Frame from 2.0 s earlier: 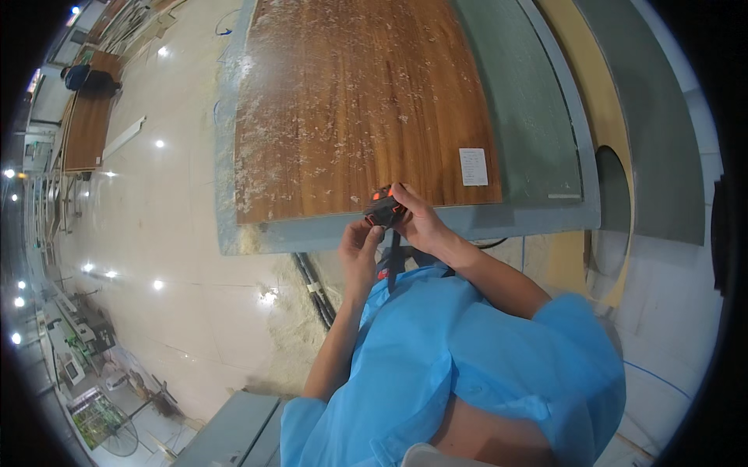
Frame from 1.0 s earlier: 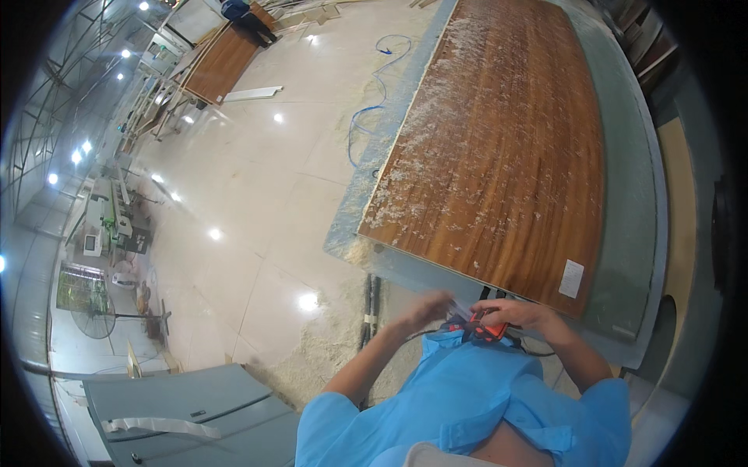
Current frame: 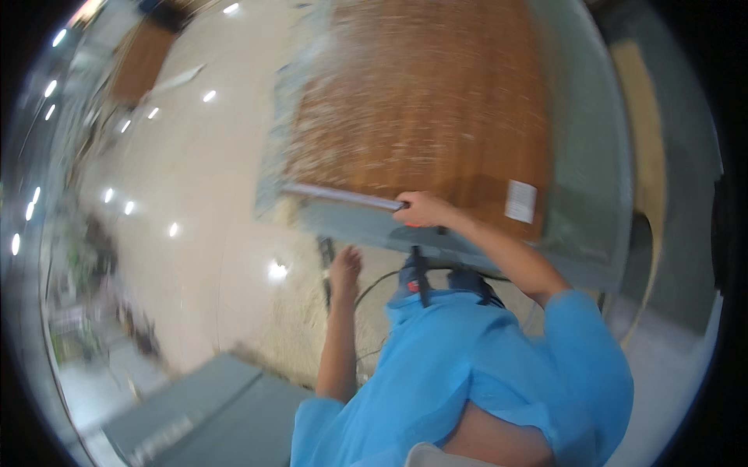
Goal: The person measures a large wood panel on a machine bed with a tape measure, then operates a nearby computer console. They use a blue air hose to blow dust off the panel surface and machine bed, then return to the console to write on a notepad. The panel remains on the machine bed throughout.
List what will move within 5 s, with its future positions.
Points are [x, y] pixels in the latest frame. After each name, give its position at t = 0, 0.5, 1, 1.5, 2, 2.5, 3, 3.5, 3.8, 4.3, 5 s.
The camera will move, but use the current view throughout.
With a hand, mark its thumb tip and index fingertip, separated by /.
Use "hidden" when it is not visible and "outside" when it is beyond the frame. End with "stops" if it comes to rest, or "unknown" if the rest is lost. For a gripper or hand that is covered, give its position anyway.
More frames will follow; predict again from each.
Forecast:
black and orange tape measure: [411, 215] [555, 245] [553, 245] [553, 244] [551, 244] [530, 296] [499, 412] [535, 178] [522, 58] [526, 86] [514, 280]
left hand: [344, 249]/[351, 245] [412, 256]/[416, 254] [434, 259]/[434, 257] [438, 264]/[438, 264] [444, 259]/[444, 258] [476, 229]/[479, 236] [510, 80]/[511, 86] [478, 179]/[475, 175] [461, 206]/[462, 198] [460, 207]/[459, 197] [456, 196]/[454, 184]
right hand: [394, 220]/[397, 210] [550, 255]/[548, 238] [550, 255]/[548, 237] [550, 254]/[548, 237] [548, 254]/[547, 235] [524, 285]/[513, 284] [474, 410]/[475, 398] [538, 158]/[530, 167] [520, 38]/[521, 53] [522, 69]/[522, 83] [505, 274]/[515, 273]

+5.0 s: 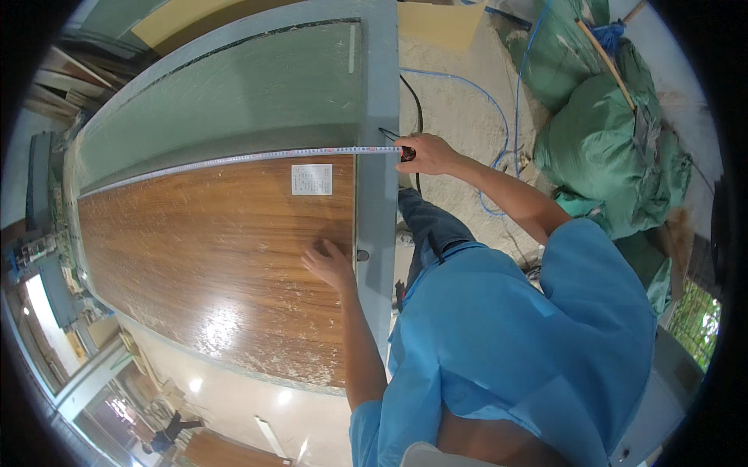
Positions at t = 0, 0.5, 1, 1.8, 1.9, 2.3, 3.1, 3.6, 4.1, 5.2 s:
black and orange tape measure: [407, 153] [405, 161] [405, 162] [401, 243] [432, 257] [450, 289] [447, 384] [481, 429] [507, 455] outside
left hand: [326, 240]/[315, 243] [324, 243]/[313, 242] [324, 243]/[314, 242] [232, 246]/[241, 225] [211, 271]/[217, 254] [262, 403]/[260, 395] [507, 403]/[500, 400] [483, 425]/[468, 420] [508, 453]/[508, 450] [546, 466]/[553, 466]
right hand: [400, 170]/[399, 150] [398, 175]/[395, 154] [398, 175]/[396, 153] [397, 257]/[389, 237] [433, 263]/[420, 242] [457, 264]/[441, 256] [454, 392]/[451, 379] [487, 428]/[477, 430] [471, 464]/[467, 464] outside

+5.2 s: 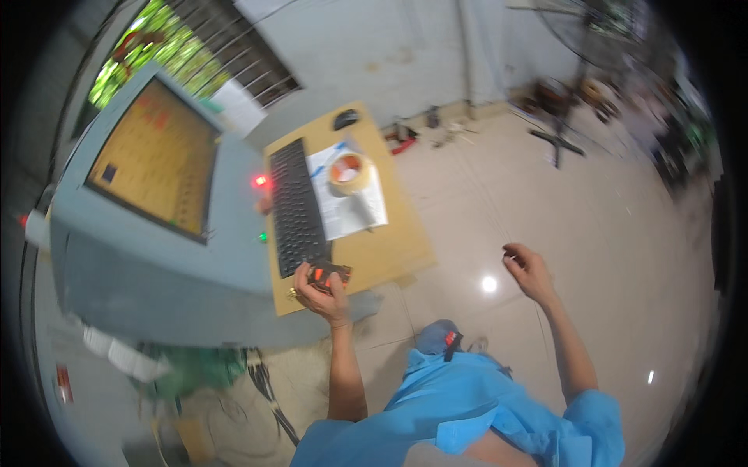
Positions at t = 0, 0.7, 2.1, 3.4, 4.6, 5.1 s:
black and orange tape measure: [326, 277] [328, 292] [326, 277] stops
roll of clear adhesive tape: [347, 172] [347, 172] [348, 176] [347, 202] stops
blue and white pen: [328, 160] [328, 160] [339, 166] [350, 208] stops
left hand: [334, 274]/[305, 266] [315, 304]/[297, 314] [372, 183]/[332, 195] [362, 195]/[341, 229] [379, 280]/[372, 307] [379, 280]/[373, 307]
right hand: [504, 263]/[504, 250] [358, 122]/[350, 99] [349, 161]/[343, 165] [359, 197]/[345, 199] [345, 137]/[330, 128] [340, 177]/[328, 174]

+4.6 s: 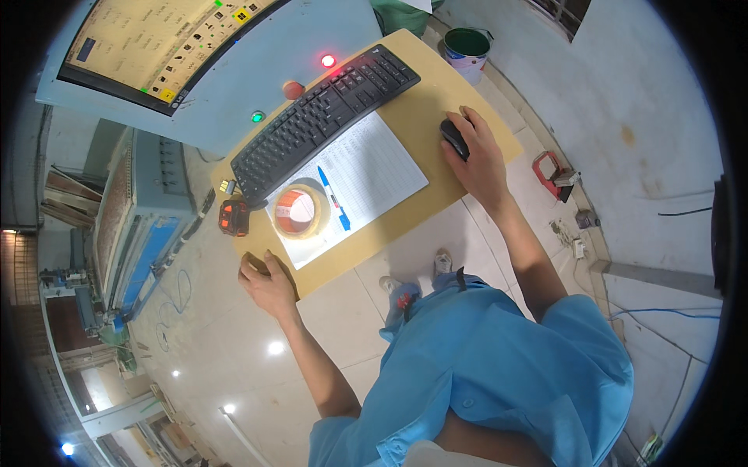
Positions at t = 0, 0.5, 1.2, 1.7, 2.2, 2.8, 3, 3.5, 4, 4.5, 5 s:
blue and white pen: [334, 198] [334, 198] [402, 118] [397, 121] [397, 121] [393, 122] [393, 123] [364, 177] [333, 193] stops
right hand: [448, 146]/[452, 118] [355, 174]/[353, 156] [374, 122]/[373, 126] [379, 136]/[378, 129] [376, 137]/[379, 132] [376, 138]/[378, 131] [376, 138]/[378, 131] [359, 162]/[342, 151] [436, 131]/[442, 97] [449, 152]/[451, 119] [448, 151]/[442, 124]

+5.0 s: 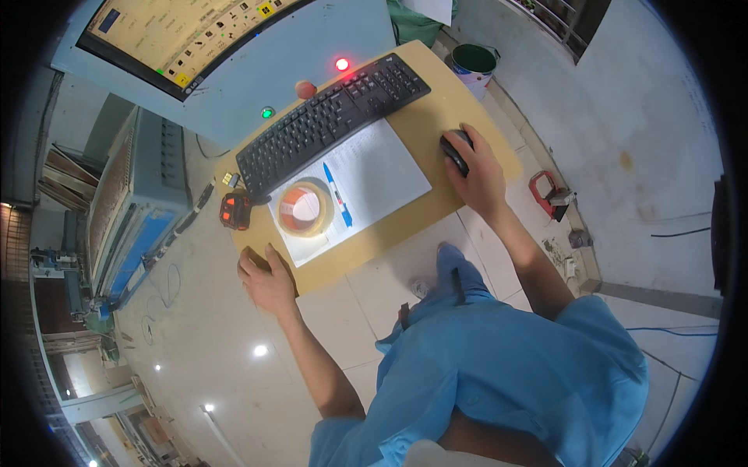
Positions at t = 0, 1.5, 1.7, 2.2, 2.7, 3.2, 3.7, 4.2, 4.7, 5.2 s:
right hand: [452, 162]/[449, 135] [448, 160]/[446, 133] [446, 164]/[440, 140] [443, 170]/[434, 148] [444, 169]/[436, 146] [446, 165]/[445, 138] [446, 162]/[449, 135] [446, 162]/[449, 128] stops

